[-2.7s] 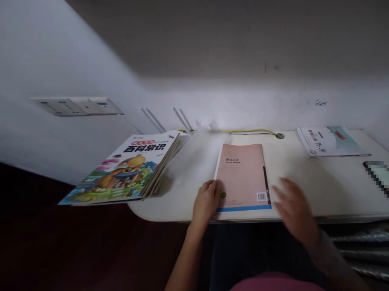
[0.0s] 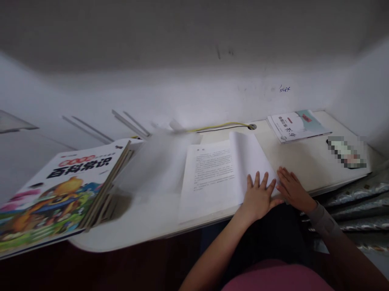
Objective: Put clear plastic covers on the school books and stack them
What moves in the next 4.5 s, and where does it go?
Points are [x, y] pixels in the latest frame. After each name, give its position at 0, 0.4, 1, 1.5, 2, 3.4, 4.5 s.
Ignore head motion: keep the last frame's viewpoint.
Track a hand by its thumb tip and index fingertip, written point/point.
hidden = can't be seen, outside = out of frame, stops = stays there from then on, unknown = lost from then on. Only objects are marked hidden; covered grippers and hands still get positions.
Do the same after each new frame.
pink history book: [221, 175] [223, 176] [224, 174] [225, 172] [226, 173] [233, 172] [232, 173]
left hand: [282, 201]/[276, 180] [288, 204]/[278, 182] [273, 189]/[267, 170] [278, 189]/[272, 165] [276, 184]/[264, 167] [230, 186]/[219, 172] [228, 185]/[216, 173]
right hand: [278, 187]/[275, 171] [278, 187]/[274, 173] [283, 174]/[280, 163] [282, 177]/[280, 162] [282, 177]/[281, 162] [261, 183]/[260, 169] [262, 179]/[262, 167]

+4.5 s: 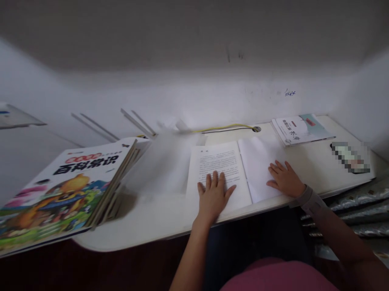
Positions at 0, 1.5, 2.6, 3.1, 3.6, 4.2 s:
pink history book: [237, 175] [263, 165] [260, 168] [259, 169] [261, 170] [259, 174]
clear plastic book cover: [250, 171] [266, 165] [261, 168] [260, 169] [262, 170] [259, 172]
left hand: [233, 187]/[221, 174] [275, 146]/[273, 146] [251, 192]/[246, 177] [251, 192]/[246, 178] [257, 204]/[252, 187] [256, 173]/[252, 159]
right hand: [267, 182]/[267, 170] [289, 143]/[270, 146] [283, 159]/[279, 157] [277, 165]/[270, 158] [285, 155]/[277, 145] [259, 156]/[259, 142]

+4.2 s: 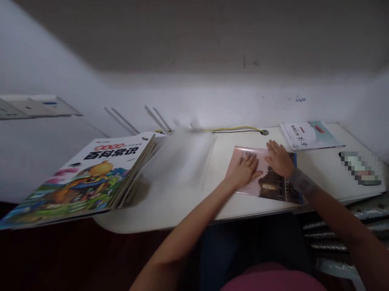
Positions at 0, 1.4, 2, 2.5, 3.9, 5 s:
pink history book: [264, 175] [248, 168] [251, 170] [250, 170] [253, 177] hidden
clear plastic book cover: [264, 173] [248, 168] [251, 170] [250, 170] [253, 177] hidden
left hand: [261, 174]/[259, 160] [220, 149]/[217, 151] [242, 155]/[239, 149] [239, 153]/[236, 151] [222, 182]/[223, 182] unknown
right hand: [265, 157]/[266, 144] [273, 142]/[276, 147] [271, 144]/[275, 147] [263, 156]/[262, 147] [264, 160]/[262, 150] [291, 174]/[289, 163]

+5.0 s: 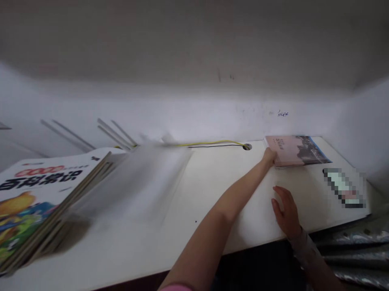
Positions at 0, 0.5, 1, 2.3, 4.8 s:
clear plastic book cover: hidden hidden hidden [212, 172] [191, 211]
cartoon encyclopedia book with pumpkin house: [30, 202] [30, 202] [30, 202] [30, 202] [257, 179]

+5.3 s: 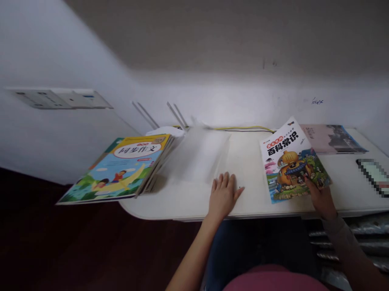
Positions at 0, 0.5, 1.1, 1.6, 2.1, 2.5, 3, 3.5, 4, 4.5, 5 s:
clear plastic book cover: [244, 178] [246, 177] [226, 178] [214, 178] [216, 175] [215, 171] [217, 162] [262, 178] stops
cartoon encyclopedia book with pumpkin house: [293, 162] [263, 164] [231, 166] [228, 178] [228, 180] [230, 179] [228, 180] [243, 175] [248, 173] [250, 174] [251, 176]
left hand: [241, 189]/[233, 175] [239, 189]/[234, 177] [212, 184]/[214, 175] [199, 184]/[201, 178] [205, 166]/[209, 163] [198, 155]/[202, 148] [196, 160]/[199, 154] [293, 202]/[288, 179] [296, 205]/[290, 187] [305, 217]/[298, 194] [309, 225]/[298, 197]

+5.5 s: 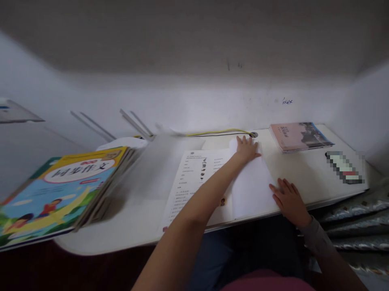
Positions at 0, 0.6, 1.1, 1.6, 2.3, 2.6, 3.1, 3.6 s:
clear plastic book cover: [241, 183] [240, 182] [240, 184] [240, 184] [242, 180] [240, 180] [244, 179] [250, 179]
cartoon encyclopedia book with pumpkin house: [228, 188] [227, 187] [226, 188] [226, 188] [221, 183] [220, 184] [226, 183] hidden
left hand: [261, 154]/[257, 144] [259, 157]/[253, 151] [258, 157]/[252, 151] [259, 156]/[256, 148] [262, 199]/[256, 176] [266, 200]/[261, 179] [271, 195]/[266, 178] unknown
right hand: [275, 196]/[270, 186] [276, 195]/[271, 185] [255, 154]/[254, 148] [257, 152]/[256, 146] [274, 189]/[273, 169] stops

